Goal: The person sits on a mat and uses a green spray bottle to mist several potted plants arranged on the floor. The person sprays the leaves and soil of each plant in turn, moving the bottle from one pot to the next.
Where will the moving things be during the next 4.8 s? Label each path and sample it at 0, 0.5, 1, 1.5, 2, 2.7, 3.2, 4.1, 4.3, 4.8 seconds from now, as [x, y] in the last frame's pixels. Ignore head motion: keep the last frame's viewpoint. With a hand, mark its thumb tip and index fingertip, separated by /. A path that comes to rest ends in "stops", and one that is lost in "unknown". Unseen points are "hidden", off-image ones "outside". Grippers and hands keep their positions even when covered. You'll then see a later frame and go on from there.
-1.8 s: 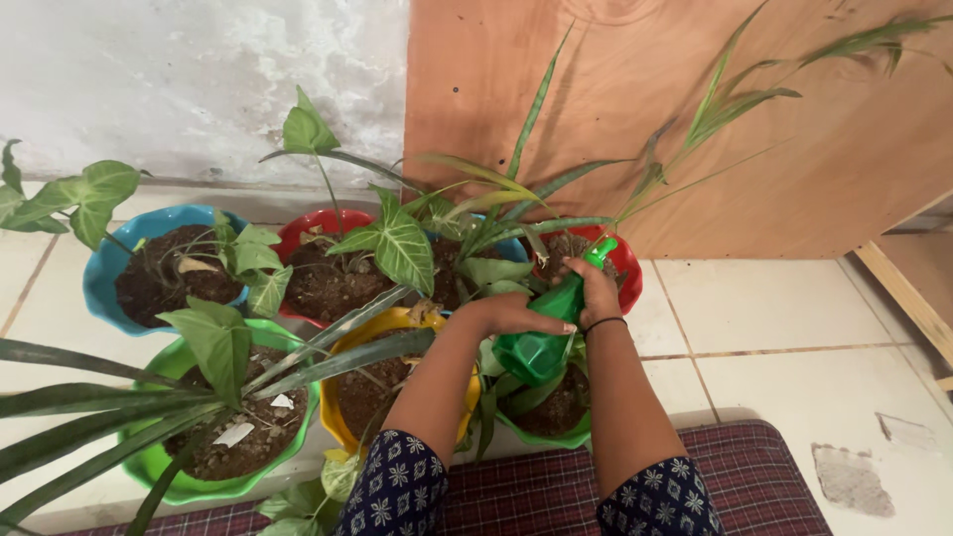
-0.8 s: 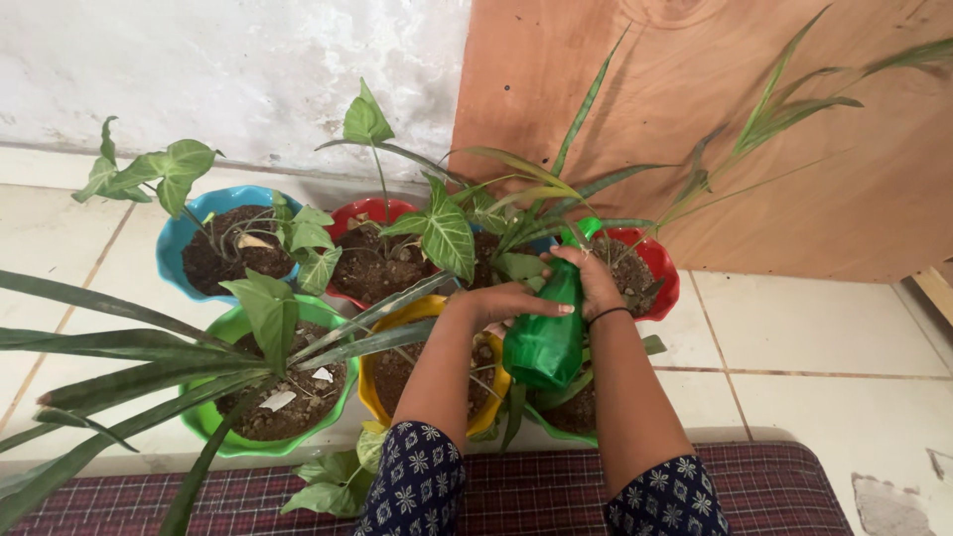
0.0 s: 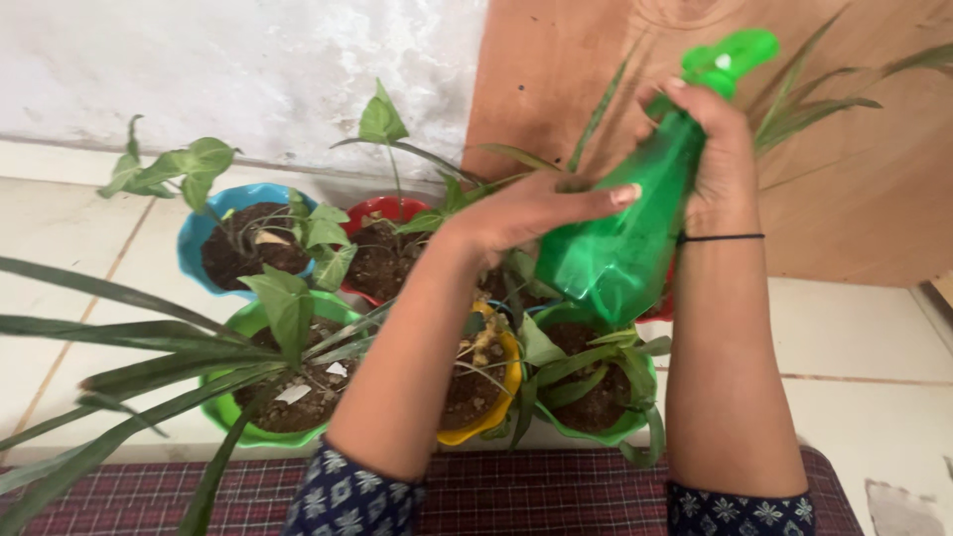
green spray bottle: [637, 201] [408, 248] [410, 274] [374, 293] [350, 318] [350, 331] [384, 324] [416, 222] [527, 199] [721, 304]
left hand: [629, 205]/[608, 224] [401, 232]/[414, 241] [404, 256]/[421, 261] [355, 264]/[374, 269] [348, 299]/[350, 292] [345, 322]/[359, 318] [388, 342]/[397, 344] [390, 211]/[430, 208] [489, 173]/[532, 174] [747, 289]/[725, 319]
right hand: [677, 88]/[667, 92] [396, 164]/[405, 169] [372, 205]/[377, 208] [325, 238]/[329, 240] [290, 271]/[299, 270] [288, 292]/[299, 289] [336, 321]/[325, 319] [368, 139]/[376, 105] [505, 81]/[523, 60] [736, 223]/[733, 221]

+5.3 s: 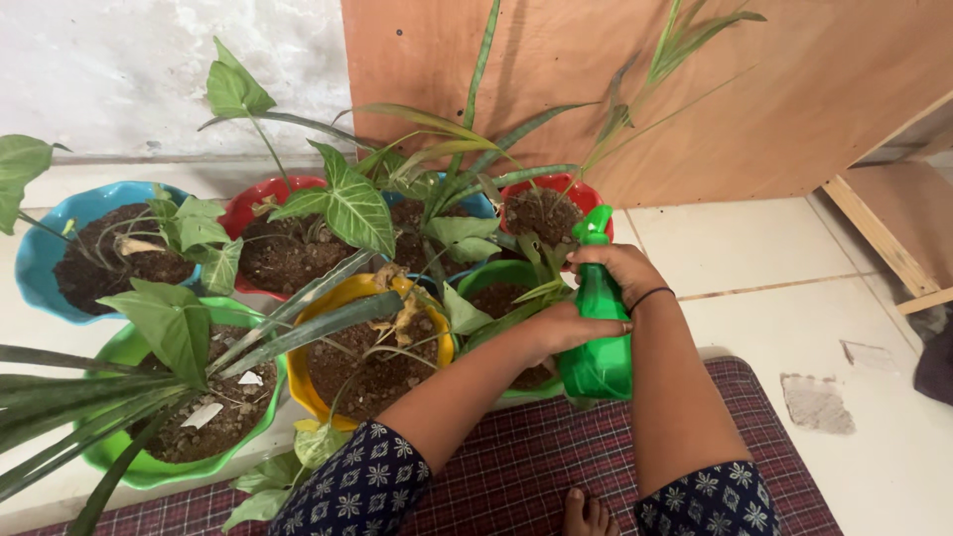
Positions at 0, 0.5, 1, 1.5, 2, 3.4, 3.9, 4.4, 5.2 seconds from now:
green spray bottle: [597, 316] [626, 338] [641, 344] [640, 348] [631, 341] [365, 310] [274, 342] [272, 329] [261, 297]
left hand: [624, 329]/[613, 326] [638, 436]/[636, 400] [650, 444]/[639, 383] [651, 445]/[641, 395] [645, 430]/[632, 397] [333, 298]/[324, 285] [279, 301]/[278, 261] [277, 268]/[281, 256] [189, 236]/[192, 253]
right hand: [577, 255]/[573, 259] [580, 316]/[577, 307] [598, 317]/[595, 309] [599, 315]/[583, 298] [591, 307]/[577, 290] [290, 280]/[293, 260] [206, 265]/[230, 269] [253, 219]/[275, 239] [238, 323]/[247, 283]

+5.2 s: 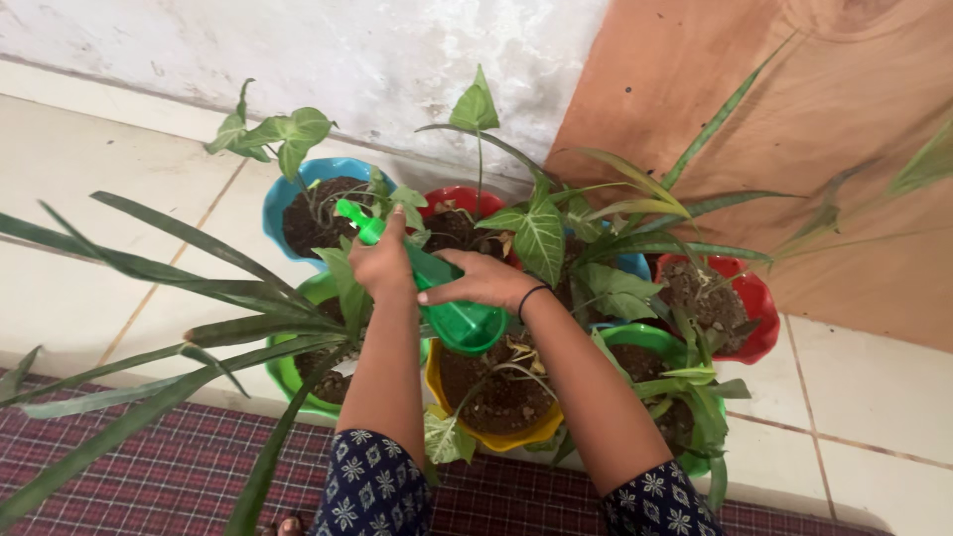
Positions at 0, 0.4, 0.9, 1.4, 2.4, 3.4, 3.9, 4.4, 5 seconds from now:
green spray bottle: [435, 283] [435, 278] [426, 287] [441, 293] [437, 299] [589, 237] [847, 282] [800, 340] [787, 357]
left hand: [399, 214]/[391, 228] [383, 204]/[363, 231] [352, 223]/[348, 266] [374, 234]/[354, 276] [386, 240]/[371, 274] [638, 112]/[635, 128] [894, 315]/[853, 272] [832, 382]/[754, 303] [811, 425]/[756, 317]
right hand: [424, 301]/[428, 267] [429, 291]/[434, 258] [431, 292]/[441, 262] [443, 292]/[448, 274] [428, 294]/[436, 292] [607, 147]/[595, 126] [920, 192]/[891, 192] [837, 270]/[800, 266] [830, 294]/[816, 296]

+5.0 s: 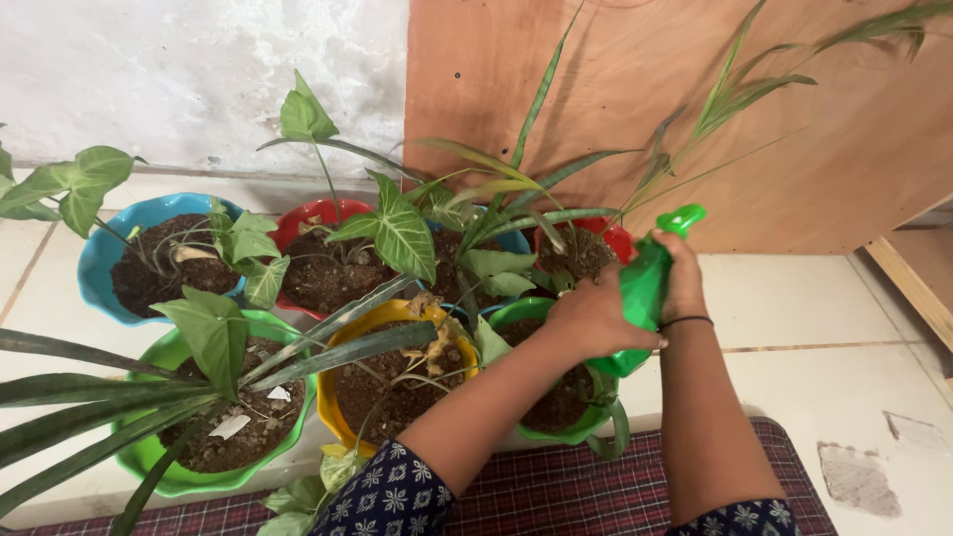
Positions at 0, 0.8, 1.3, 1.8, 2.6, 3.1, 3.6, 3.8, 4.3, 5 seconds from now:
green spray bottle: [637, 295] [599, 304] [586, 314] [587, 316] [583, 316] [586, 315] [574, 312] [563, 310] [549, 300] [551, 304]
left hand: [659, 350]/[606, 266] [613, 350]/[576, 279] [601, 347]/[562, 290] [605, 340]/[555, 310] [589, 300]/[552, 327] [585, 297]/[550, 320] [561, 288]/[528, 325] [539, 274]/[518, 324] [509, 268]/[500, 309] [555, 271]/[547, 298]
right hand: [660, 231]/[652, 235] [597, 251]/[599, 249] [586, 259]/[588, 262] [588, 264]/[589, 269] [591, 259]/[594, 261] [598, 259]/[603, 261] [569, 252]/[571, 256] [557, 249]/[555, 250] [535, 240]/[536, 239] [556, 239]/[556, 241]

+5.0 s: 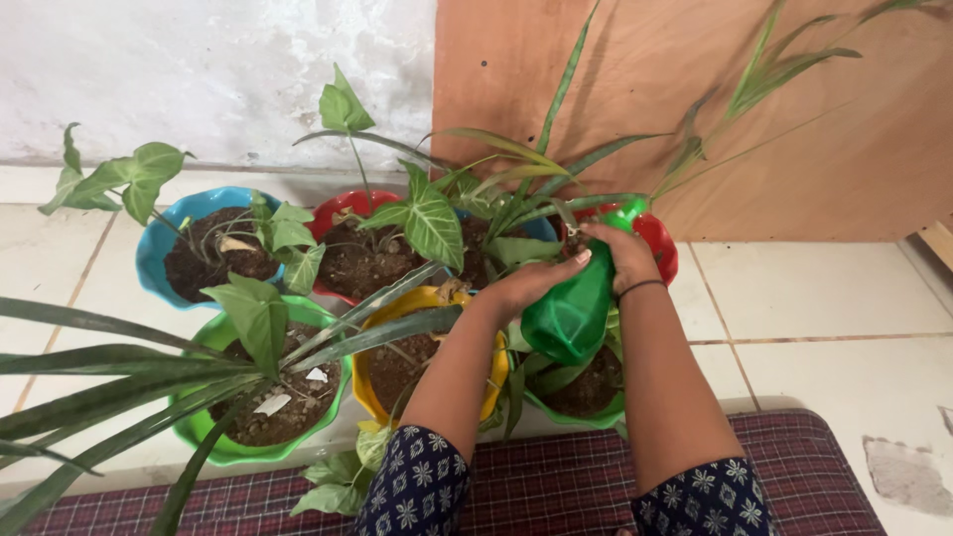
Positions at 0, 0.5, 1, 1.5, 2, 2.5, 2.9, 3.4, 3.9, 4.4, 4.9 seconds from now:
green spray bottle: [581, 290] [599, 299] [594, 300] [590, 298] [577, 296] [574, 296] [578, 293] [596, 298] [601, 306] [647, 357] [670, 404]
left hand: [585, 256]/[576, 284] [600, 284]/[584, 301] [592, 286]/[577, 301] [590, 289]/[574, 301] [586, 309]/[570, 321] [577, 315]/[568, 328] [572, 289]/[560, 304] [591, 289]/[574, 302] [602, 302]/[589, 315] [653, 381]/[638, 391] [662, 435]/[644, 443]
right hand: [585, 226]/[585, 229] [617, 243]/[618, 244] [610, 244]/[611, 244] [606, 240]/[607, 240] [553, 236]/[550, 227] [547, 243]/[549, 237] [587, 234]/[585, 232] [621, 238]/[625, 239] [621, 247]/[621, 250] [615, 287]/[618, 301] [625, 329]/[625, 338]

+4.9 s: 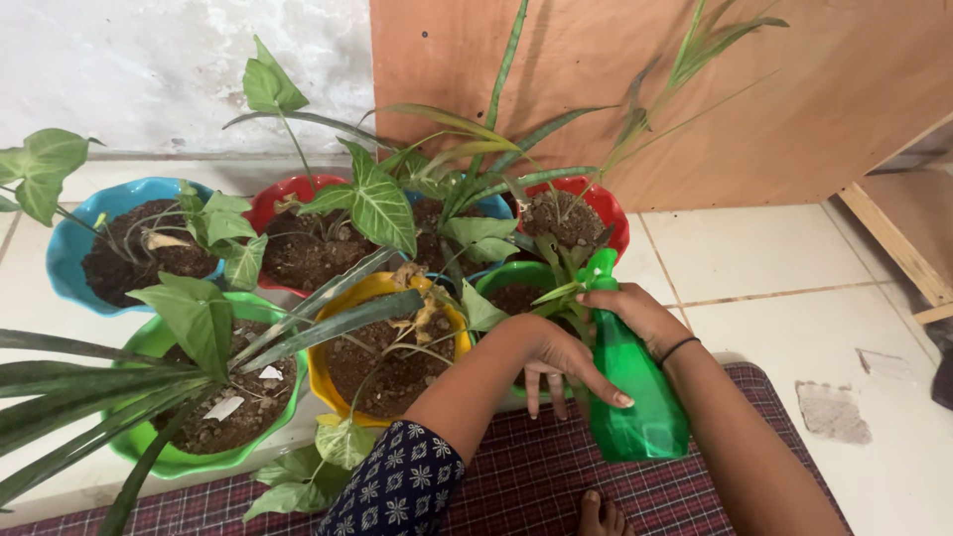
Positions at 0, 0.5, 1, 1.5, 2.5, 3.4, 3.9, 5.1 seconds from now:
green spray bottle: [628, 369] [553, 286] [538, 218] [370, 235] [272, 298] [252, 330] [286, 309] [369, 338]
left hand: [621, 401]/[605, 408] [562, 274]/[554, 287] [517, 207]/[553, 233] [327, 213]/[378, 214] [212, 239]/[255, 247] [152, 261]/[194, 272] [231, 225]/[245, 243] [328, 343]/[321, 356]
right hand: [584, 299]/[584, 308] [554, 207]/[552, 208] [495, 109]/[486, 108] [291, 146]/[316, 151] [200, 245]/[240, 238] [152, 279]/[185, 268] [211, 260]/[248, 250] [291, 309]/[293, 313]

